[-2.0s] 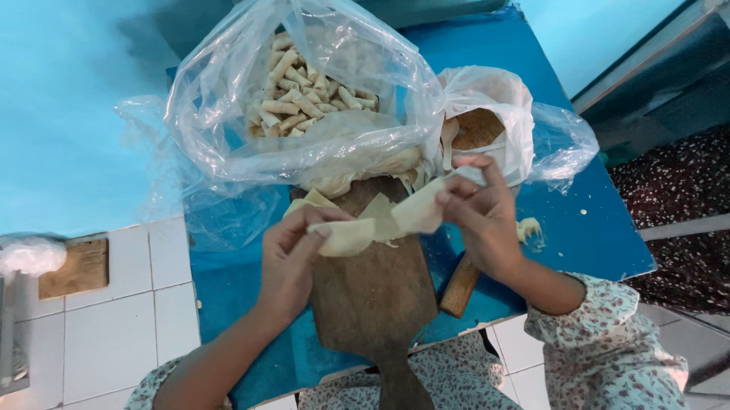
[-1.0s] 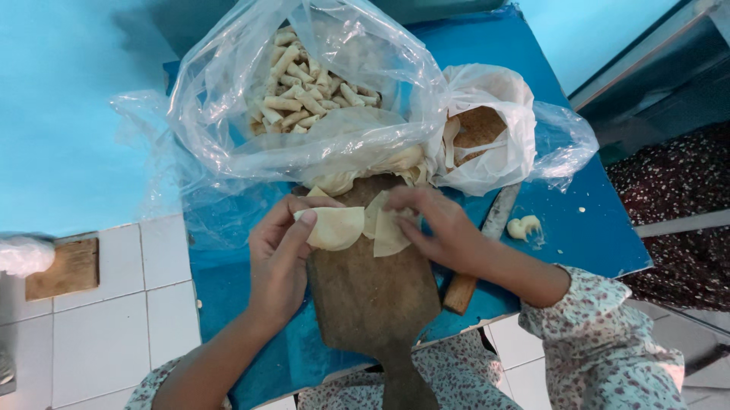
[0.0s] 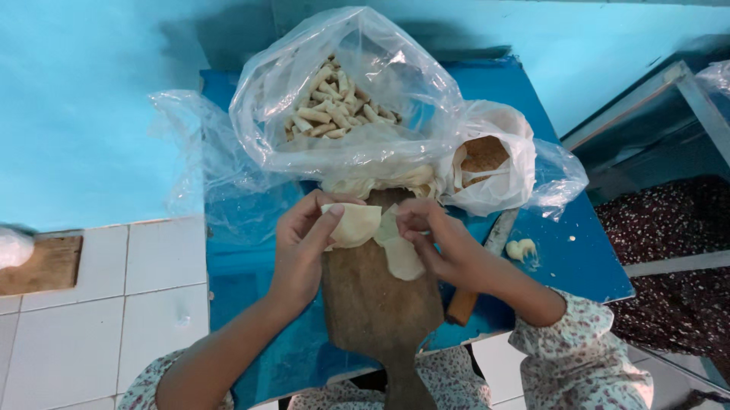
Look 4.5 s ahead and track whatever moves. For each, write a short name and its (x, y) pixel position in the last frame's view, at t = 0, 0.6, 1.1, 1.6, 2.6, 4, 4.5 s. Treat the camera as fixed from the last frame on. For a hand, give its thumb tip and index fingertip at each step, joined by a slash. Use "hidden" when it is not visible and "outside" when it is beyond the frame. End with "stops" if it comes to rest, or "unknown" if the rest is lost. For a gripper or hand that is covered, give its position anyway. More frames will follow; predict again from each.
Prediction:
thin pale pastry wrapper: (403, 256) (394, 232) (406, 224) (396, 232) (397, 232) (397, 232) hidden
thin pale pastry wrapper: (355, 223) (348, 215) (361, 202) (379, 199) (438, 229) (584, 222) (496, 264)
thin pale pastry wrapper: (355, 223) (352, 224) (351, 220) (349, 221) (395, 262) (395, 318) (401, 333)
left hand: (337, 209)/(351, 213) (332, 198)/(346, 202) (343, 190)/(356, 193) (355, 187)/(367, 189) (430, 240)/(424, 231) (419, 310)/(415, 315) (453, 251)/(471, 242)
right hand: (411, 237)/(402, 212) (400, 210)/(395, 183) (407, 253)/(409, 206) (405, 246)/(401, 217) (439, 242)/(450, 203) (592, 221)/(645, 187) (508, 252)/(523, 207)

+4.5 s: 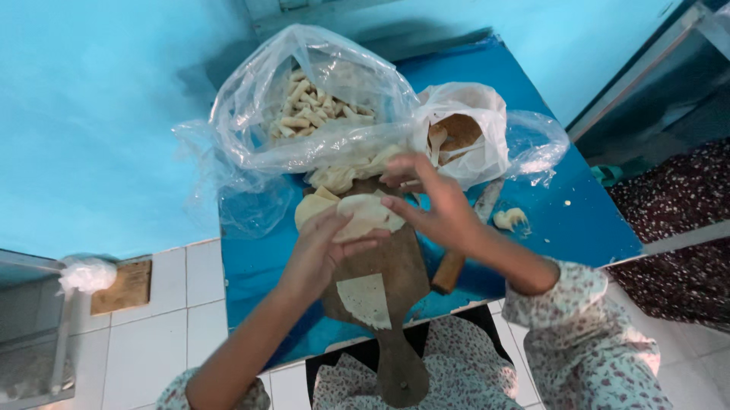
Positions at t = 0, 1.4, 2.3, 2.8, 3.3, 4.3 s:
thin pale pastry wrapper: (367, 215) (375, 198) (372, 204) (366, 204) (366, 204) hidden
thin pale pastry wrapper: (366, 300) (366, 300) (366, 300) (366, 300) (380, 275) (384, 230)
left hand: (344, 211)/(370, 204) (354, 216)/(347, 215) (356, 226)/(351, 221) (350, 232)/(346, 226) (369, 246)/(366, 246) (369, 235)/(363, 214)
right hand: (387, 207)/(391, 171) (399, 197)/(395, 171) (382, 200)/(374, 185) (372, 252)/(371, 231) (377, 242)/(383, 218) (388, 228)/(384, 184)

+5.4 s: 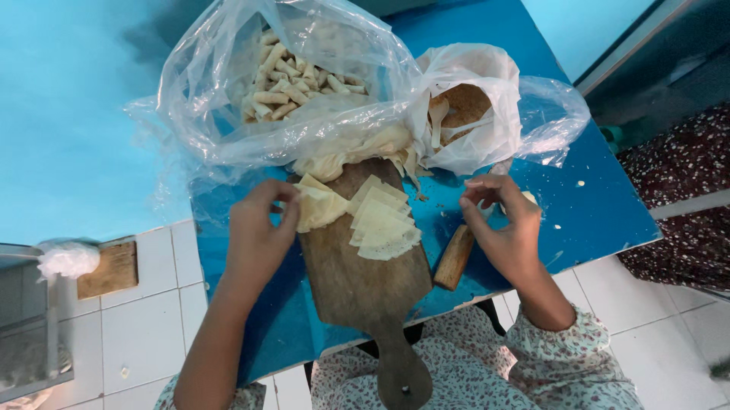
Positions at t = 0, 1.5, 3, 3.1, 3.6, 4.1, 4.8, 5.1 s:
thin pale pastry wrapper: (387, 238) (382, 254) (384, 265) stops
left hand: (293, 200)/(290, 195) (357, 274)/(380, 240) (349, 280)/(355, 257) (347, 284)/(355, 256) (338, 288)/(344, 255) (333, 291)/(340, 255) stops
right hand: (465, 199)/(472, 183) (407, 263)/(396, 240) (527, 239)/(497, 214) (480, 258)/(443, 236) (394, 252)/(361, 228) (385, 258)/(350, 237) (386, 244)/(342, 220) (385, 242)/(353, 216)

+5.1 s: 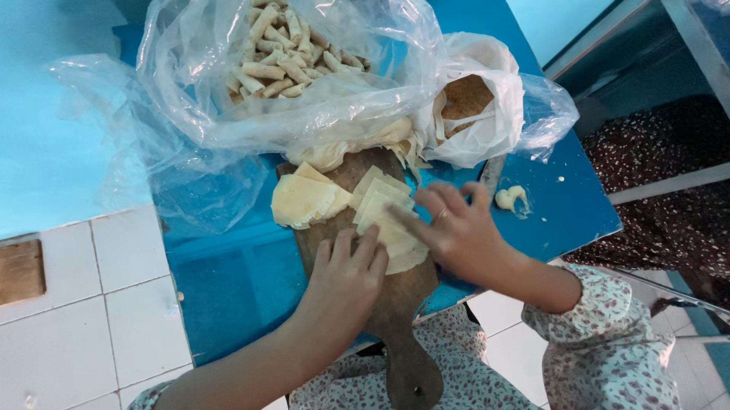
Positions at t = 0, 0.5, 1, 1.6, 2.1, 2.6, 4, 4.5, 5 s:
left hand: (367, 283)/(374, 246) (367, 283)/(375, 249) (370, 278)/(376, 249) (369, 279)/(378, 248) (369, 282)/(379, 254) (380, 282)/(393, 255) (375, 278)/(382, 249) (376, 278)/(383, 251) (379, 284)/(386, 256)
right hand: (424, 230)/(393, 202) (427, 219)/(382, 194) (437, 198)/(393, 191) (420, 201)/(383, 178) (526, 198)/(494, 165) (573, 241)/(540, 204) (423, 201)/(384, 182) (433, 189)/(387, 176) (445, 203)/(410, 175)

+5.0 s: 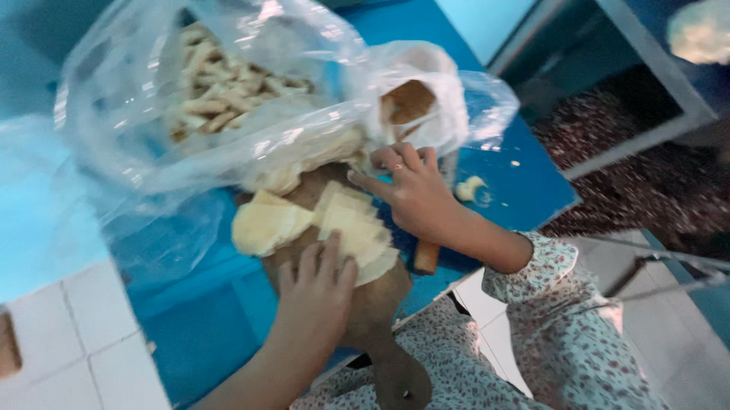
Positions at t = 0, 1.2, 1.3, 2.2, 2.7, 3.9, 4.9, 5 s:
small white plastic spoon: (388, 116) (388, 116) (388, 116) (388, 116) (388, 116) (393, 104) (411, 97) (413, 95)
left hand: (344, 293)/(346, 263) (377, 248)/(366, 240) (374, 252)/(362, 244) (369, 239)/(357, 205) (365, 231)/(354, 202) (346, 240)/(338, 196) (348, 237)/(342, 197) (351, 235)/(343, 197)
right hand: (396, 199)/(356, 178) (466, 230)/(424, 205) (443, 218)/(392, 189) (401, 180)/(354, 156) (408, 193)/(362, 166) (428, 87)/(431, 51) (470, 65)/(495, 15) (481, 61)/(508, 9)

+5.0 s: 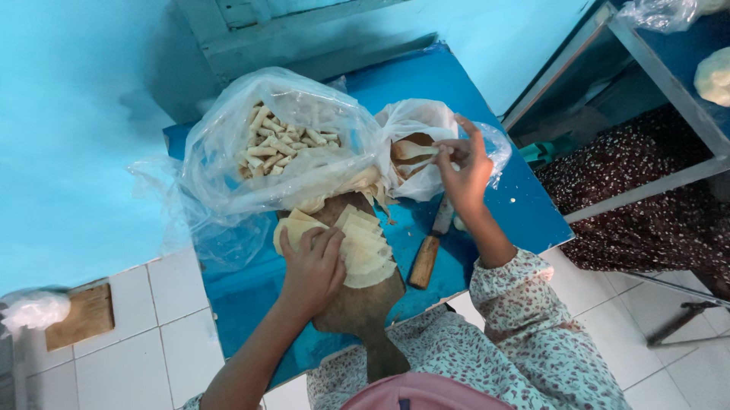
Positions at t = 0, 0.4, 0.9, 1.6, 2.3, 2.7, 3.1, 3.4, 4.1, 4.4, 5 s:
small white plastic spoon: (417, 150) (423, 212) (396, 261) (399, 262) (412, 149) stops
left hand: (343, 259)/(340, 233) (350, 283)/(337, 264) (362, 285)/(351, 270) (358, 274)/(354, 268) (367, 272)/(365, 261) (368, 270)/(361, 251) (365, 271)/(361, 258) (367, 277)/(367, 263) (365, 277)/(368, 258) (362, 270)/(366, 257) (366, 269)/(363, 257)
right hand: (443, 146)/(458, 117) (459, 198)/(472, 169) (428, 261)/(434, 245) (438, 268)/(439, 261) (396, 263)/(397, 232) (385, 264)/(393, 234) (373, 270)/(378, 250) (384, 276)/(379, 255) (382, 266)/(374, 245) (384, 262)/(374, 234) (375, 261)/(369, 238)

